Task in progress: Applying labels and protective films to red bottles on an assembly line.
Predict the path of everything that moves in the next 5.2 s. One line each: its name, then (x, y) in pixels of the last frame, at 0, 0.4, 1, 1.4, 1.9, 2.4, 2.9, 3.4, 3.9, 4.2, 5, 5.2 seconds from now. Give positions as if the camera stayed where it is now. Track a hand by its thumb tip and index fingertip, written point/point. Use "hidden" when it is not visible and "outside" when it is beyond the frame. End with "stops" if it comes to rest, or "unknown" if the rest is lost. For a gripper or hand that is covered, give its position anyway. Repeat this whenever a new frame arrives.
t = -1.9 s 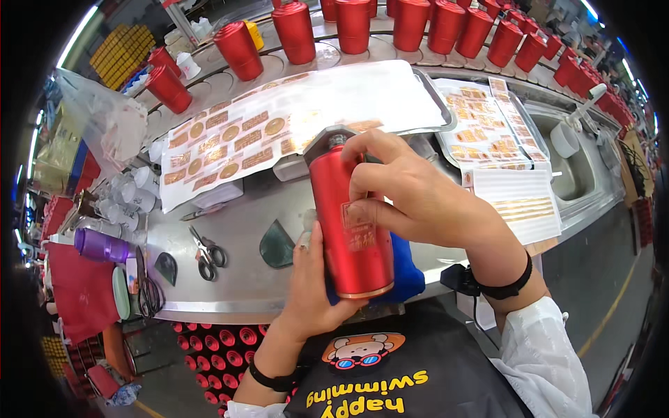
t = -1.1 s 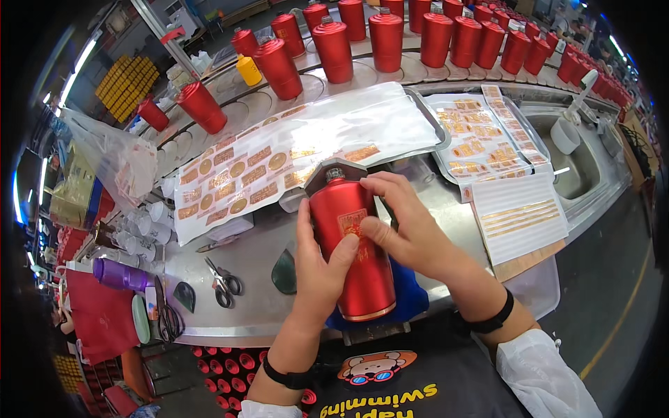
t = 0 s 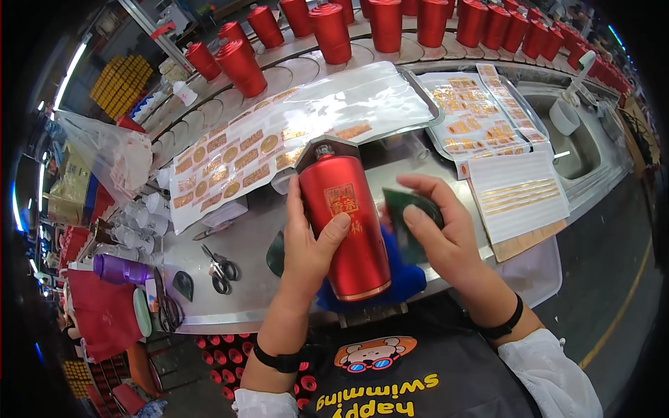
green scraper: (412, 219) (386, 266) (385, 268) (382, 265) (388, 275) (394, 257) (384, 265) stops
left hand: (345, 215)/(302, 178) (343, 213)/(303, 176) (350, 220)/(303, 178) (349, 216)/(302, 173) (331, 278)/(339, 287) (356, 284)/(348, 277) (338, 212)/(302, 174) (340, 211)/(302, 174) unknown
right hand: (405, 211)/(401, 181) (384, 245)/(380, 236) (382, 245)/(380, 237) (382, 243)/(381, 237) (403, 296)/(400, 288) (399, 253)/(387, 231) (382, 248)/(383, 246) stops

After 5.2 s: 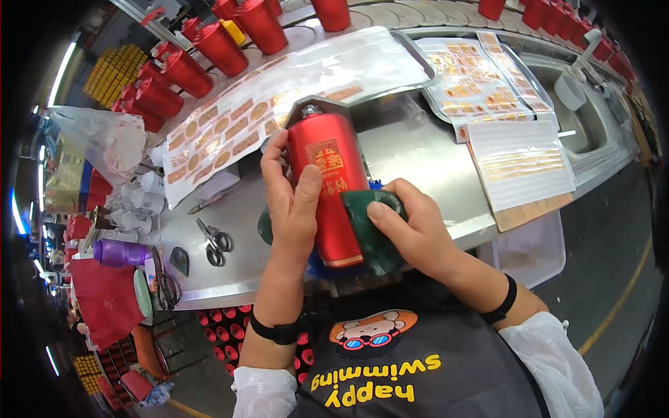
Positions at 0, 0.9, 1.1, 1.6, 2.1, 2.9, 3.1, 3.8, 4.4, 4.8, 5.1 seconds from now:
red bottle: (330, 186) (332, 184) (332, 185) (337, 191) (331, 184) (330, 185) (330, 184) (337, 186) (345, 187) (342, 204) (330, 215)
green scraper: (371, 228) hidden hidden (322, 142) (356, 129) (281, 113) (326, 130) (369, 130) (427, 140) (447, 150) (453, 158)
gold decal with square seal: (327, 165) (328, 164) (328, 164) (329, 170) (332, 171) (330, 170) (330, 168) (340, 168) (349, 166) (347, 180) (334, 202)
left hand: (313, 168)/(286, 135) (330, 185)/(286, 148) (332, 186)/(287, 148) (336, 185)/(289, 147) (311, 216)/(281, 171) (355, 268)/(339, 220) (325, 251)/(304, 202) (298, 113)/(332, 117) (321, 109)/(335, 122) (323, 122)/(335, 137) (285, 126)/(300, 130)
right hand: (373, 210)/(378, 205) (378, 205)/(343, 175) (377, 205)/(343, 176) (335, 137)/(332, 122) (353, 135)/(354, 117) (307, 136)/(301, 122) (339, 161)/(332, 154) (367, 128)/(368, 112) (420, 146)/(427, 124) (439, 158)/(447, 131) (449, 168)/(454, 140)

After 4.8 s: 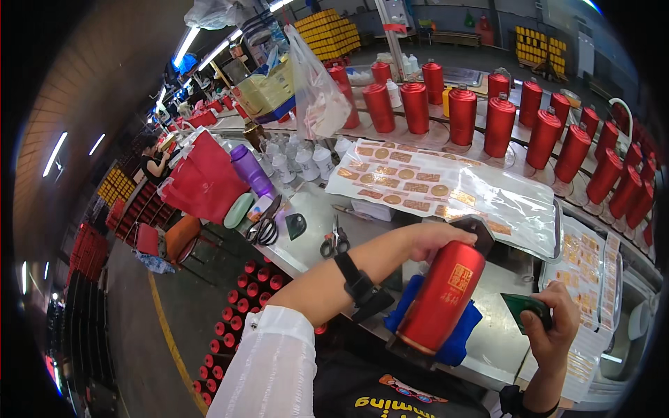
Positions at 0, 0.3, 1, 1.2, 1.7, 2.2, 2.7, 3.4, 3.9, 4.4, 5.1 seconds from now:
red bottle: (441, 296) (438, 296) (419, 300) (390, 316) (212, 313) (209, 303) (217, 224) (221, 256) (241, 242) (261, 250) (261, 253)
green scraper: (526, 311) (525, 318) (516, 336) (519, 334) (359, 313) hidden hidden hidden hidden hidden hidden
gold decal with square seal: (457, 283) (446, 292) (322, 311) (288, 313) (223, 312) (219, 303) (226, 217) (227, 252) hidden hidden hidden
left hand: (474, 237)/(472, 250) (459, 227)/(462, 234) (437, 261)/(424, 240) (391, 276)/(378, 258) (186, 292)/(183, 292) (191, 295)/(188, 294) (184, 209)/(187, 206) (207, 245)/(202, 246) (232, 235)/(229, 238) (256, 246)/(254, 249) (264, 253)/(263, 251)
right hand: (518, 313)/(534, 301) (518, 322)/(533, 308) (521, 341)/(531, 320) (535, 333)/(539, 309) (362, 306)/(346, 292) (342, 302)/(328, 284) (340, 306)/(330, 283) (298, 282)/(283, 270) (299, 276)/(289, 265) stops

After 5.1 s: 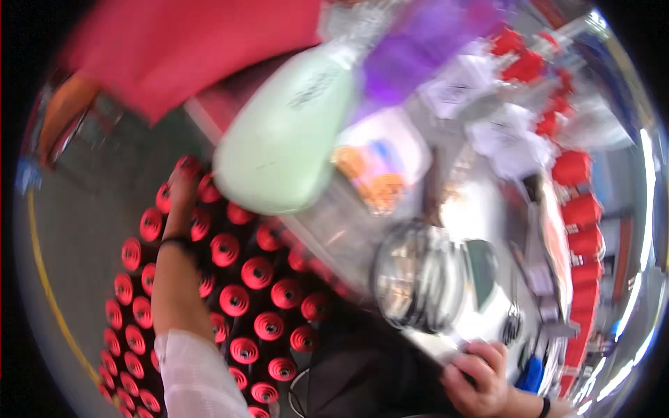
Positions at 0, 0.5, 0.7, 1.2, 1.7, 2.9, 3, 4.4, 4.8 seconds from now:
red bottle: hidden (595, 251) (595, 251) (595, 251) (593, 247) (553, 377) (551, 377) (515, 366) (517, 365)
left hand: (195, 172)/(193, 165) (230, 331)/(241, 305) outside/(554, 395) unknown
right hand: (451, 380)/(446, 367) (460, 406)/(461, 395) (553, 347)/(565, 336) (588, 209)/(593, 195) (590, 215)/(591, 218) (566, 348)/(558, 338) (565, 349)/(557, 338) (549, 324)/(555, 320) (549, 323)/(554, 322)

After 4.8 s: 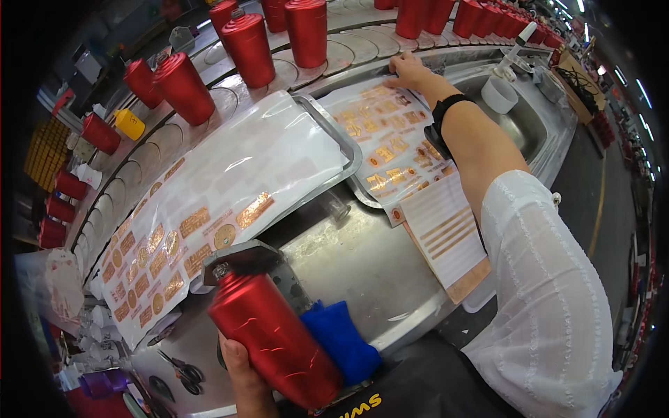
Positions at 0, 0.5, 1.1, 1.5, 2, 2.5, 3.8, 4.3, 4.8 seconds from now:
red bottle: (275, 338) (275, 341) (273, 338) (270, 337) (271, 336) (272, 336) (287, 303) stops
gold decal with large characters: hidden hidden hidden hidden hidden hidden (268, 340) (265, 327) (266, 328)
left hand: (218, 344)/(240, 298) (216, 345)/(239, 301) (215, 343)/(239, 299) (212, 342)/(238, 301) (216, 342)/(239, 300) (217, 342)/(242, 301) (234, 353)/(221, 294) (276, 352)/(223, 300) (275, 352)/(222, 299)
right hand: (387, 85)/(393, 71) (389, 83)/(389, 73) (388, 78)/(385, 73) (362, 114)/(346, 113) (339, 105)/(326, 92) (328, 104)/(323, 97) (254, 318)/(258, 301) (245, 309)/(247, 294) (244, 306)/(247, 291)

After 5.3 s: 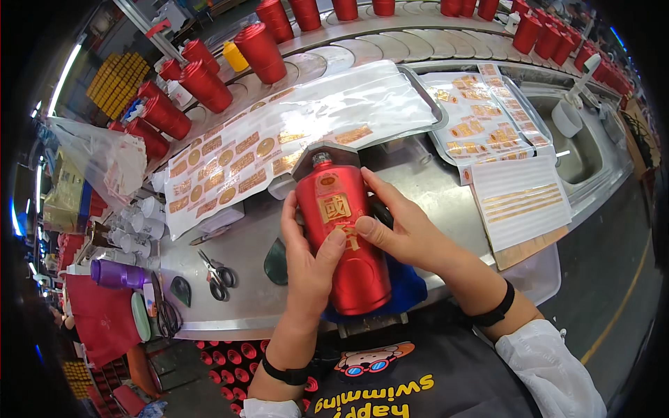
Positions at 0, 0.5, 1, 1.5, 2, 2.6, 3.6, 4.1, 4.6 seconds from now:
green scraper: (380, 212) (380, 212) (387, 186) (389, 183) hidden hidden hidden hidden hidden
gold decal with large characters: (337, 214) (335, 215) (337, 221) (345, 224) (366, 97) (362, 98) (336, 217) stops
left hand: (340, 230)/(300, 193) (333, 227)/(298, 194) (317, 195)/(308, 171) (323, 203)/(325, 195) (329, 222)/(292, 189) (331, 222)/(312, 189) (344, 237)/(296, 193) stops
right hand: (357, 225)/(365, 173) (369, 218)/(367, 175) (371, 172)/(369, 159) (380, 189)/(357, 162) (366, 82)/(377, 78) (361, 93)/(368, 86) (342, 194)/(349, 182) stops

